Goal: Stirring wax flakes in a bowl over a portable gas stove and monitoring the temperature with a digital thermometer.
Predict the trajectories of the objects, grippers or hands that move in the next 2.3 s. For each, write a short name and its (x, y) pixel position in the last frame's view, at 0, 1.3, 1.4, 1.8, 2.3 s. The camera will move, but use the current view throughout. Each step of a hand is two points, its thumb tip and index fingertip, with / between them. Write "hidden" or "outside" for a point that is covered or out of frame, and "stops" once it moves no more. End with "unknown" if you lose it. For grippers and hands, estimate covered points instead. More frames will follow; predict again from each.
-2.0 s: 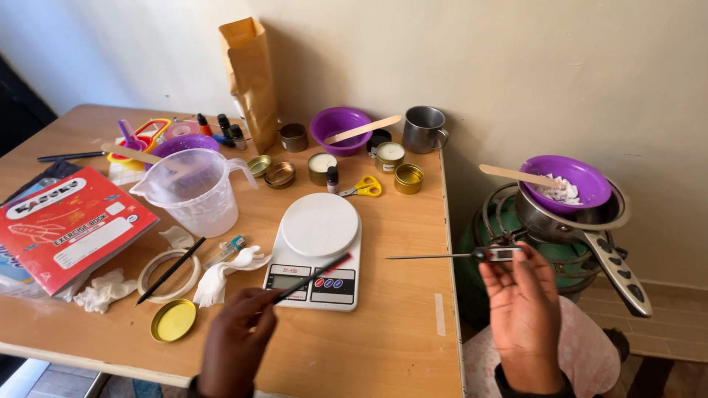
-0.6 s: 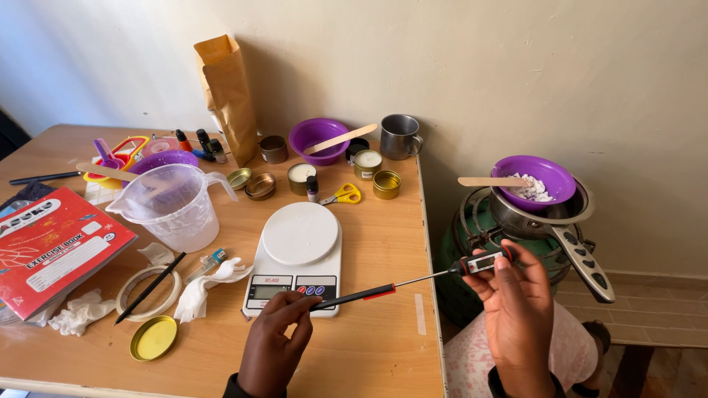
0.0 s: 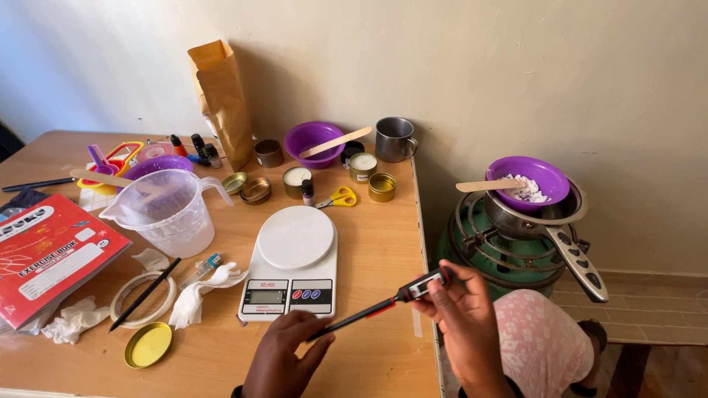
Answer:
digital probe thermometer: (420, 287) (195, 263) stops
black probe sheath with red clip: (354, 318) (211, 291) (211, 291) hidden hidden
steel saucepan with purple bowl of wax and stick: (533, 201) (533, 201) (526, 180) (515, 154) (498, 132)
left hand: (332, 340)/(331, 323) (373, 331)/(372, 313) (459, 320)/(470, 320) (530, 225)/(532, 245) (540, 229)/(544, 231)
right hand: (436, 292)/(441, 265) (599, 276)/(577, 268) (591, 271)/(566, 267) (553, 262)/(532, 253) (535, 250)/(540, 239)

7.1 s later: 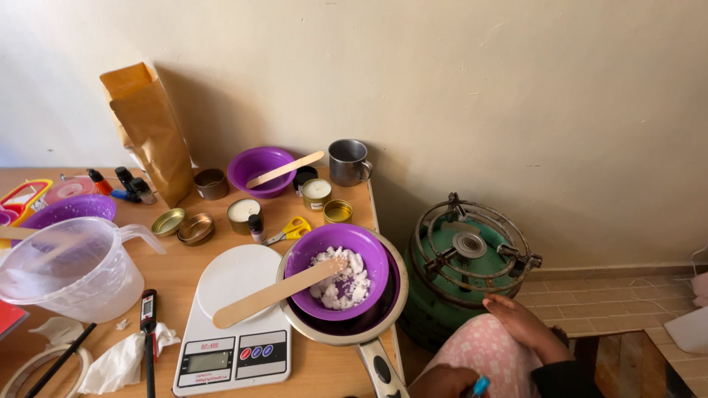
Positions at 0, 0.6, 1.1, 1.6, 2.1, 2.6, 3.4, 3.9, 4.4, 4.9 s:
blue lighter: (479, 387) (456, 316) (450, 318) (448, 312) (446, 311) (446, 311) (464, 300) (469, 236) (474, 233) (438, 305)
left hand: outside/(477, 394) (460, 330)/(469, 322) (457, 325)/(464, 328) (456, 320)/(460, 325) (455, 317)/(457, 324) (453, 315)/(458, 320) (447, 298)/(468, 323) (450, 311)/(459, 332) (450, 314)/(459, 332) (451, 310)/(454, 303)
right hand: (490, 303)/(491, 298) (464, 289)/(464, 278) (453, 282)/(459, 257) (452, 279)/(458, 262) (454, 282)/(458, 262) (459, 287)/(469, 265) (476, 286)/(451, 287) (468, 235)/(495, 254) (472, 228)/(497, 251) (468, 299)/(450, 311)

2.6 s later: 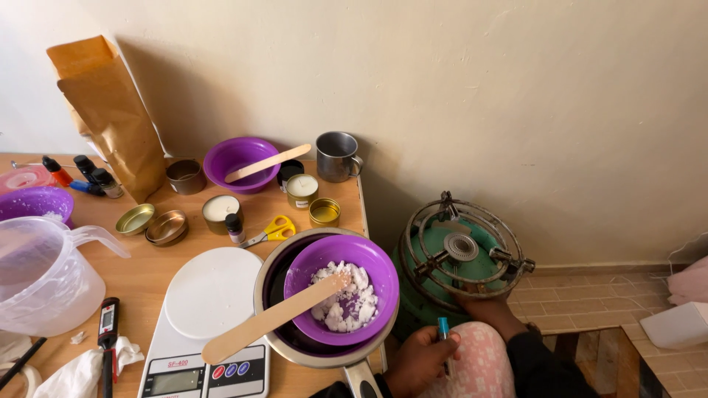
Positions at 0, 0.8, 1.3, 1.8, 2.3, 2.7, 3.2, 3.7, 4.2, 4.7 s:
blue lighter: (444, 331) (465, 322) (469, 245) (475, 244) (436, 325) stops
left hand: (452, 336)/(456, 340) (447, 318)/(468, 346) (448, 330)/(456, 353) (448, 333)/(456, 353) (451, 333)/(454, 324) (445, 329)/(447, 341) (443, 333)/(445, 341) stops
right hand: (453, 296)/(464, 273) (481, 310)/(452, 307) (468, 245)/(494, 265) (473, 238)/(497, 264) (469, 319)/(447, 328) (492, 312)/(494, 302) (462, 296)/(464, 290) (443, 282)/(451, 264) (457, 290)/(445, 274) (448, 283)/(446, 270)

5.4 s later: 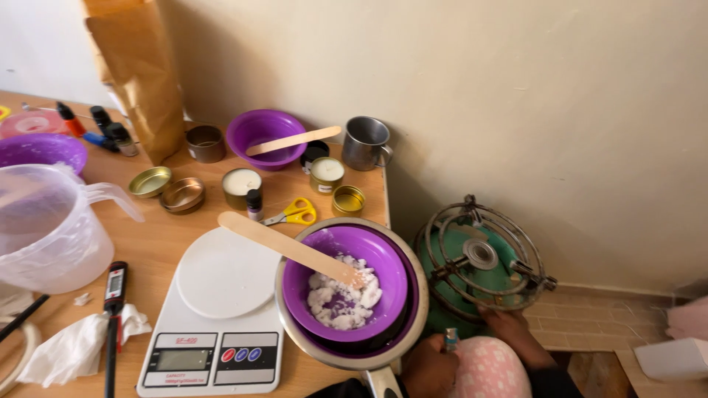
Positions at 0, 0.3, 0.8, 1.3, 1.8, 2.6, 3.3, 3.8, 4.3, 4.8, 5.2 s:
blue lighter: (451, 339) (475, 349) (489, 259) (480, 299) (467, 355) (459, 352) (470, 346) (512, 271) (491, 254) (481, 349) (452, 355)
left hand: (456, 358)/(456, 348) (475, 363)/(476, 361) (463, 336)/(472, 369) (477, 346)/(478, 359) (468, 350)/(467, 348) (458, 341)/(455, 342) (467, 347)/(463, 343) (474, 351)/(457, 340) (463, 345)/(461, 354) (478, 356)/(477, 347) (449, 350)/(452, 353)
right hand: (483, 310)/(479, 301) (496, 345)/(470, 332) (491, 256)/(509, 286) (597, 331)/(577, 318) (522, 346)/(498, 344) (468, 307)/(467, 297) (492, 340)/(482, 335) (508, 277)/(505, 289) (504, 253)/(513, 278) (499, 346)/(471, 356) (502, 336)/(498, 327)

